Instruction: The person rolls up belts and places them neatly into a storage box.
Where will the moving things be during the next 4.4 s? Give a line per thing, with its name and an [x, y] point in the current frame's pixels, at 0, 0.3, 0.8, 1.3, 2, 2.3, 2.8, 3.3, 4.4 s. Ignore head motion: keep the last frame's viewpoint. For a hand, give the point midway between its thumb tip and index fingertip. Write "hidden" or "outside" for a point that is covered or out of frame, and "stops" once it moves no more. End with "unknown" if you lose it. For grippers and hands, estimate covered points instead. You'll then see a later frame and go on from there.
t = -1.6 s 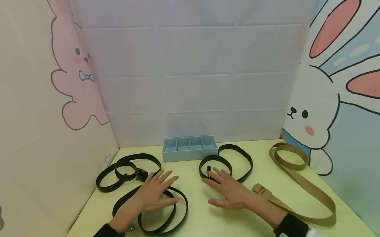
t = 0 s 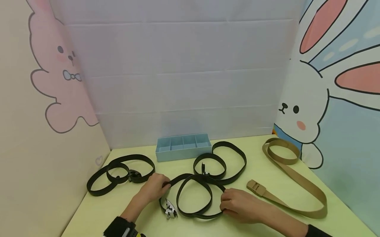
black belt with silver buckle: [192, 195] [197, 195] [189, 195] [181, 204] [182, 200] [184, 200] [187, 197] [193, 195] [187, 200]
left hand: [168, 187] [171, 188] [163, 194] [158, 190] [189, 215] [187, 214] [182, 214] [179, 216] [191, 225]
right hand: [222, 212] [228, 215] [212, 200] [200, 213] [197, 212] [195, 226] [217, 208] [234, 190] [209, 183]

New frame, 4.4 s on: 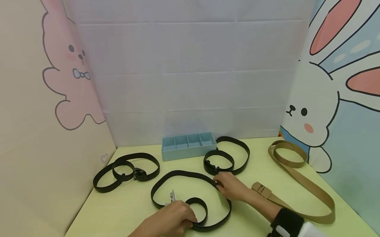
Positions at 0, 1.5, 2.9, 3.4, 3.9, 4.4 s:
black belt with silver buckle: [191, 199] [191, 195] [193, 202] [200, 204] [201, 208] [202, 209]
left hand: [194, 225] [186, 202] [186, 211] [180, 212] [184, 221] [189, 225]
right hand: [213, 183] [205, 223] [195, 226] [224, 211] [227, 209] [238, 187]

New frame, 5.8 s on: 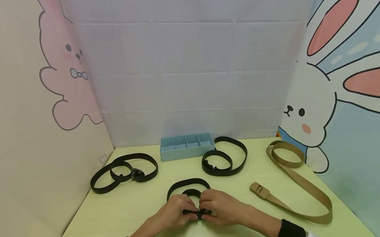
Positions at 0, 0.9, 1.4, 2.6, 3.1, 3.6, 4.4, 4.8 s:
black belt with silver buckle: [189, 196] [187, 196] [187, 199] [191, 201] [190, 199] [189, 200] [191, 205] [194, 210]
left hand: [198, 216] [177, 211] [185, 229] [194, 209] [190, 207] [187, 205] [191, 217] [196, 225]
right hand: [200, 214] [201, 211] [202, 206] [198, 205] [190, 223] [212, 216] [219, 202] [204, 196]

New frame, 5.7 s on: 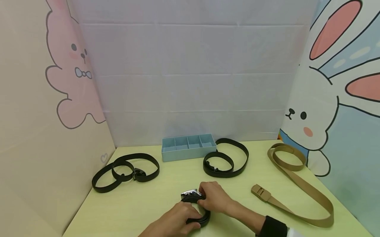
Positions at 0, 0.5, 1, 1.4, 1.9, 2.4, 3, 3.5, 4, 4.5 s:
black belt with silver buckle: [195, 207] [198, 206] [203, 195] [200, 194] [196, 193] [182, 162] [169, 136] [167, 138] [169, 142] [168, 145]
left hand: [202, 225] [205, 225] [190, 177] [195, 183] [194, 183] [180, 161] [167, 138] [166, 142] [168, 147] [167, 147]
right hand: [199, 200] [202, 199] [201, 181] [199, 181] [196, 179] [185, 160] [170, 138] [168, 142] [171, 149] [170, 153]

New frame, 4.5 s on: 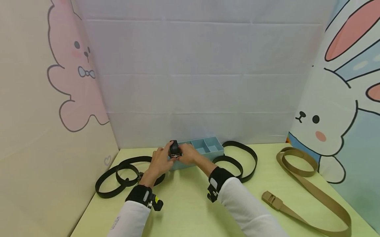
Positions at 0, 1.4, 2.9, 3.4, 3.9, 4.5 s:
black belt with dark metal buckle: [127, 174] [133, 178] [198, 199] [199, 201] [196, 198] [192, 204]
left hand: [173, 150] [124, 196] [168, 216] [191, 190] [173, 193] [167, 195]
right hand: [177, 156] [157, 192] [235, 219] [201, 195] [212, 204] [193, 190]

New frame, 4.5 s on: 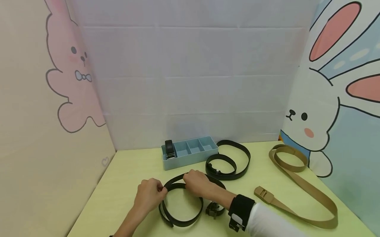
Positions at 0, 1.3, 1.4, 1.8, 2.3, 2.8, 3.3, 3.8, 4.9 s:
black belt with dark metal buckle: [187, 201] [191, 202] [191, 202] [193, 201] [195, 200] [195, 200] [192, 196] [193, 196] [189, 205]
left hand: [162, 193] [179, 215] [179, 216] [175, 213] [180, 214] [180, 213] [178, 205] [188, 199] [192, 199]
right hand: [188, 186] [213, 195] [218, 198] [232, 204] [205, 189] [205, 182] [229, 212] [199, 229] [203, 187]

